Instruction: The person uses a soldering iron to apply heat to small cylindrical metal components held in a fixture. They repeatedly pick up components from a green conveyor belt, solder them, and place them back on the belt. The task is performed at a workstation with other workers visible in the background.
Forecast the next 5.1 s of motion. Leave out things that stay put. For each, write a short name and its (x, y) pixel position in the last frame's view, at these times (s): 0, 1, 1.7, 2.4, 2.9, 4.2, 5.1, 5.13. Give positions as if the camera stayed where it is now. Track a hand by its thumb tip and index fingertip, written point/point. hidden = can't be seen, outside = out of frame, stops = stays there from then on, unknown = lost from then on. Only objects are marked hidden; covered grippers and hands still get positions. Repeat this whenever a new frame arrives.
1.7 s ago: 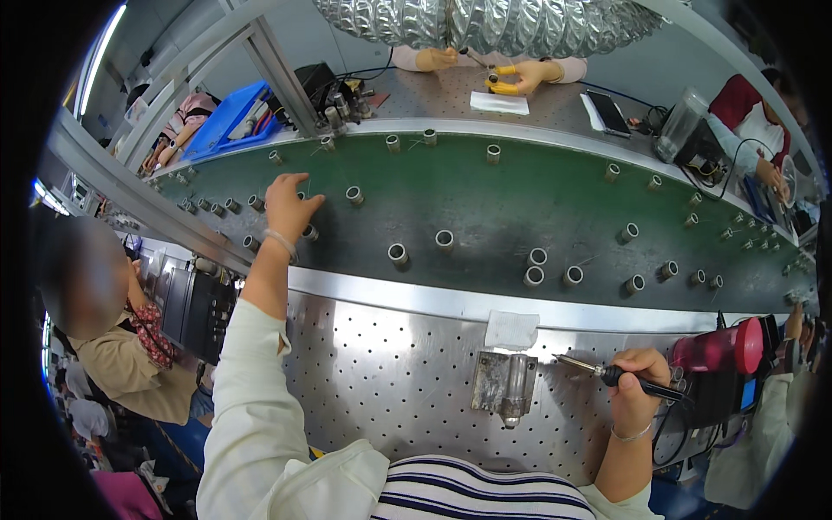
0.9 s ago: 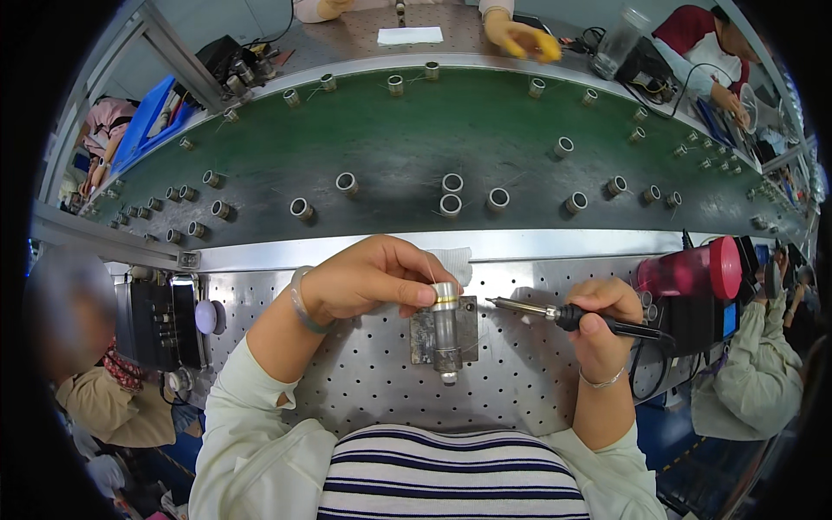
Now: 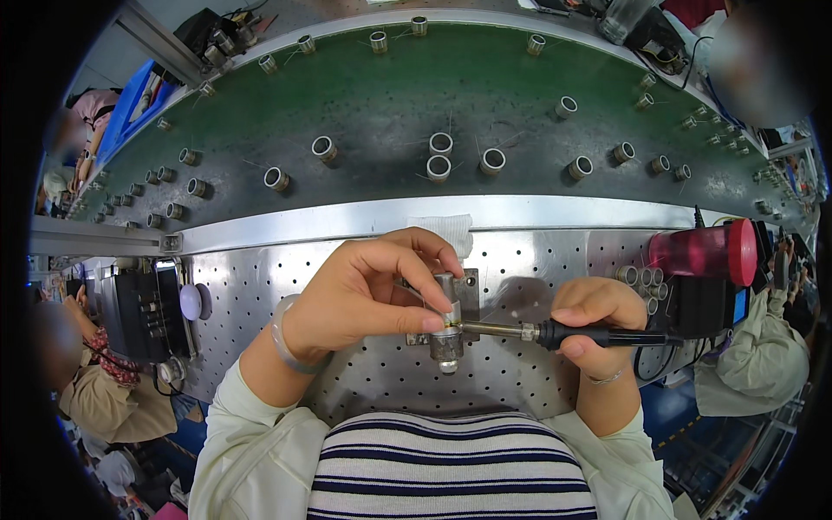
black-handled soldering iron: (551, 334) (551, 338) (563, 331) (559, 327) (553, 335) (573, 329) (585, 297) (583, 297)
small metal cylinder with wire leads: (449, 313) (449, 315) (448, 315) (448, 314) hidden (456, 315) (199, 156) (199, 156)
small metal cylinder with wire leads: (324, 149) (324, 149) (324, 149) (324, 149) (324, 149) (324, 149) (284, 154) (279, 155)
left hand: (437, 331)/(440, 307) (435, 337)/(436, 315) (443, 326)/(472, 247) (439, 326)/(466, 242) unknown
right hand: (552, 345)/(563, 319) (549, 353)/(564, 323) (568, 343)/(576, 315) (562, 340)/(572, 310) (553, 353)/(566, 321) (577, 340)/(590, 314) (597, 301)/(598, 281) (596, 301)/(598, 282)

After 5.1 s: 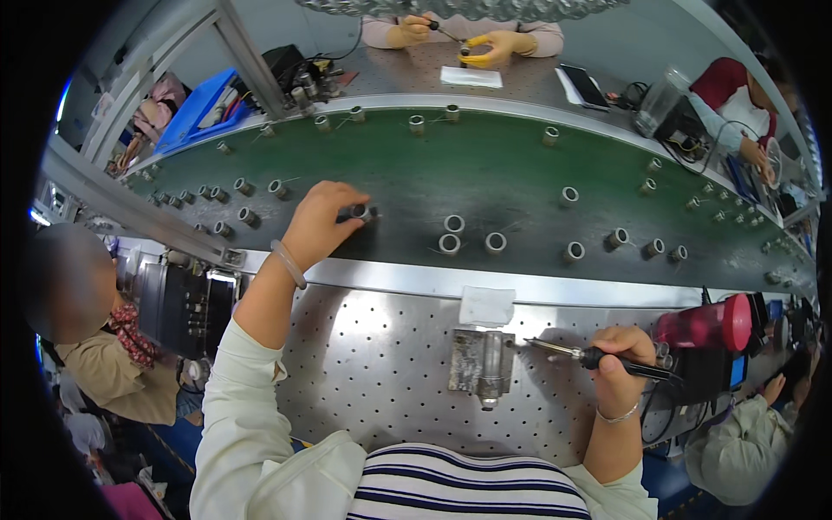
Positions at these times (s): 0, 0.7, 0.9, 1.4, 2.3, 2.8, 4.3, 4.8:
black-handled soldering iron: (593, 357) (580, 380) (572, 384) (571, 386) (568, 388) (584, 380) (571, 385) (572, 383)
small metal cylinder with wire leads: (359, 212) (498, 358) stops
left hand: (360, 222)/(366, 196) (480, 371)/(505, 332) (485, 370)/(508, 334) (483, 376)/(486, 361) (491, 364)/(517, 313) (484, 366)/(512, 302) (486, 371)/(509, 306) unknown
right hand: (603, 361)/(606, 346) (588, 384)/(592, 366) (577, 391)/(584, 374) (570, 396)/(581, 374) (566, 401)/(578, 378) (587, 389)/(595, 367) (570, 397)/(583, 375) (572, 394)/(584, 372)

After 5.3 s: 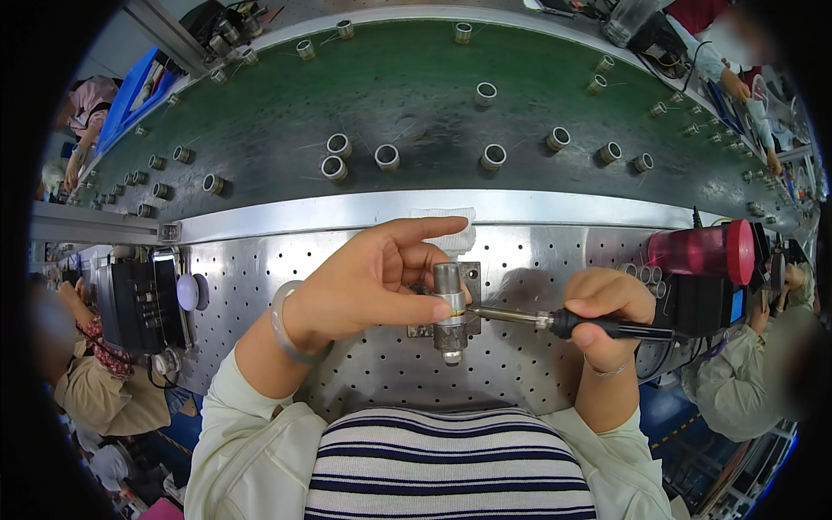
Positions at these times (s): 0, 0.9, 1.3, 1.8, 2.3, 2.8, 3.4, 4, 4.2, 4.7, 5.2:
black-handled soldering iron: (563, 322) (580, 293) (585, 300) (589, 303) (560, 323) (560, 328) (557, 328) (557, 327) (554, 328) (573, 319) (565, 321)
small metal cylinder with wire leads: (450, 305) (203, 140) stops
small metal cylinder with wire leads: (338, 146) (338, 146) (390, 212) (452, 307) (452, 304) (457, 306) (460, 303) stops
left hand: (445, 316)/(465, 228) (308, 138)/(300, 116) (371, 202)/(387, 183) (445, 292)/(481, 213) (453, 312)/(477, 243) (448, 316)/(462, 295) (445, 324)/(447, 308) (451, 310)/(483, 249) (454, 312)/(483, 239) (448, 305)/(479, 234) (451, 313)/(482, 239)
right hand: (566, 336)/(576, 310) (591, 299)/(595, 280) (593, 303)/(601, 283) (595, 312)/(603, 288) (567, 329)/(575, 309) (567, 338)/(577, 311) (558, 343)/(571, 314) (556, 344)/(569, 315) (555, 345)/(567, 317) (574, 331)/(586, 304) (566, 332)/(578, 304)

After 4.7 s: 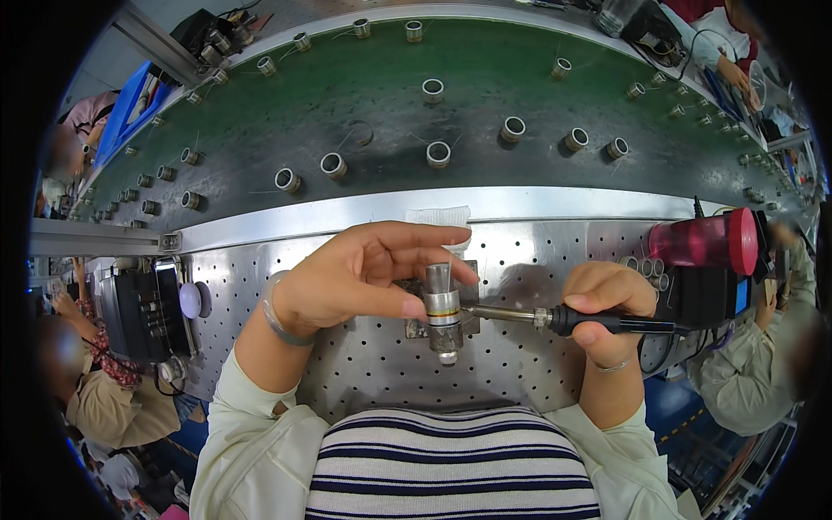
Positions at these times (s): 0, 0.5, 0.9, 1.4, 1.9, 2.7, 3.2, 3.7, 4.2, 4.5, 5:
black-handled soldering iron: (563, 320) (555, 322) (548, 322) (553, 325) (559, 322) (589, 284) (592, 287) (594, 291) (573, 316) (563, 319) (561, 322)
small metal cylinder with wire leads: (443, 307) (443, 303) (440, 302) (445, 302) (455, 303) (199, 152) stops
small metal cylinder with wire leads: (333, 165) (333, 165) (333, 165) (333, 165) (333, 165) (333, 165) (429, 247) (463, 306) (467, 303) (474, 301) (477, 297)
left hand: (430, 309)/(465, 234) (434, 317)/(467, 238) (436, 313)/(465, 237) (442, 315)/(468, 237) (450, 314)/(471, 234) (254, 144)/(239, 126) (414, 246)/(411, 233) (456, 294)/(459, 261) (449, 307)/(472, 249) (452, 313)/(458, 284) (454, 320)/(449, 306)
right hand: (564, 332)/(577, 304) (556, 333)/(568, 304) (548, 336)/(561, 305) (551, 342)/(565, 311) (564, 334)/(574, 305) (603, 289)/(604, 270) (606, 292)/(606, 272) (605, 296)/(606, 275) (579, 323)/(586, 298) (567, 329)/(576, 304) (563, 333)/(575, 307)

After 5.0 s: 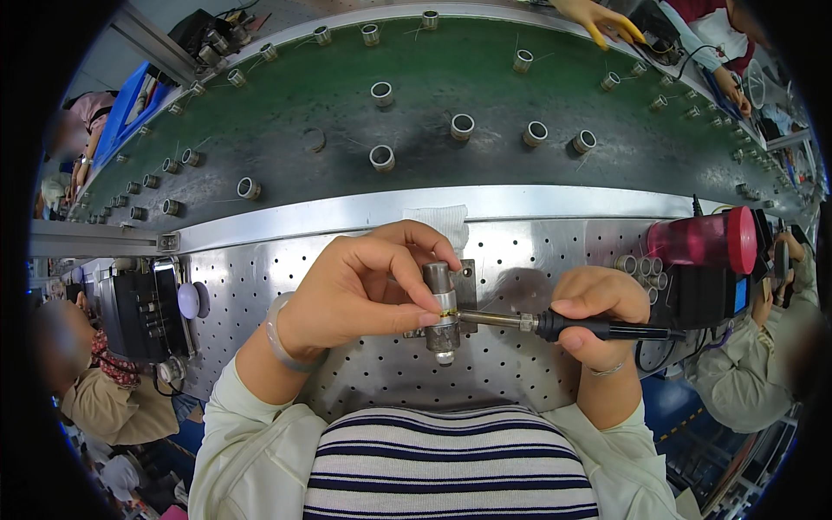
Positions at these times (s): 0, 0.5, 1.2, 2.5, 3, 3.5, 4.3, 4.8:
black-handled soldering iron: (547, 325) (547, 325) (548, 322) (554, 318) (552, 321) (550, 321) (550, 320) (577, 306)
left hand: (435, 323)/(429, 309) (435, 323)/(431, 311) (436, 305)/(470, 241) (436, 315)/(465, 234) (440, 312)/(466, 234) (440, 312)/(464, 233) (443, 312)/(464, 234) (433, 295)/(459, 219)
right hand: (549, 336)/(561, 310) (548, 343)/(560, 310) (548, 339)/(561, 311) (557, 331)/(567, 301) (552, 336)/(565, 304) (549, 337)/(562, 306) (550, 336)/(563, 306) (591, 319)/(595, 288)

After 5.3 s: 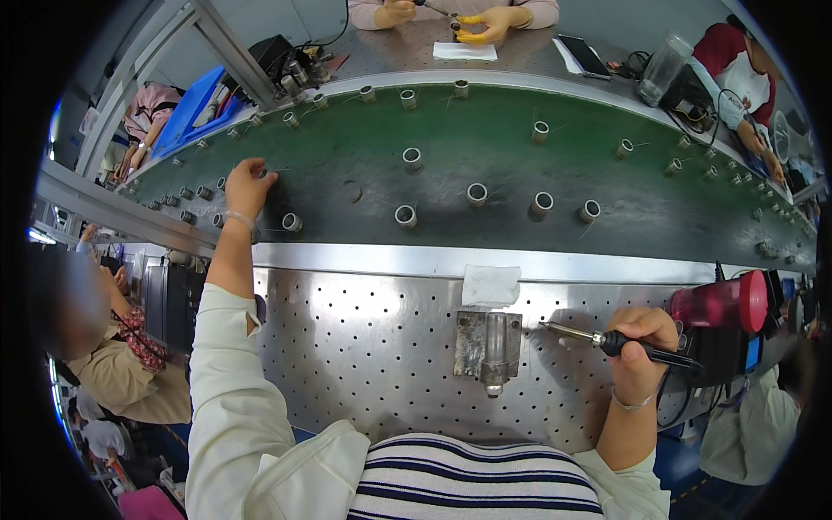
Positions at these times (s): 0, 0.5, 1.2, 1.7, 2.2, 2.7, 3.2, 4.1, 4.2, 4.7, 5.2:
black-handled soldering iron: (612, 343) (608, 336) (577, 329) (598, 350) (577, 355) (580, 362) (580, 363) (581, 363) (595, 360) (584, 355) (587, 360)
small metal cylinder with wire leads: (261, 173) hidden hidden (285, 181) stops
small metal cylinder with wire leads: (406, 216) (400, 215) (493, 346) (491, 338) (497, 339) (503, 337) stops
left hand: (273, 171)/(262, 156) (412, 225)/(406, 207) (486, 341)/(508, 276) (483, 325)/(515, 283) (496, 343)/(518, 309) (489, 349)/(493, 333) (490, 355)/(486, 340) (497, 350)/(527, 288) (495, 350)/(525, 286) (494, 344)/(522, 286) (496, 342)/(525, 286)
right hand: (624, 348)/(627, 329) (609, 340)/(616, 326) (578, 334)/(583, 324) (603, 352)/(608, 338) (582, 365)/(591, 345) (581, 372)/(592, 350) (579, 376)/(592, 353) (583, 375)/(596, 352) (595, 371)/(606, 348) (586, 368)/(598, 345) (587, 371)/(599, 348)

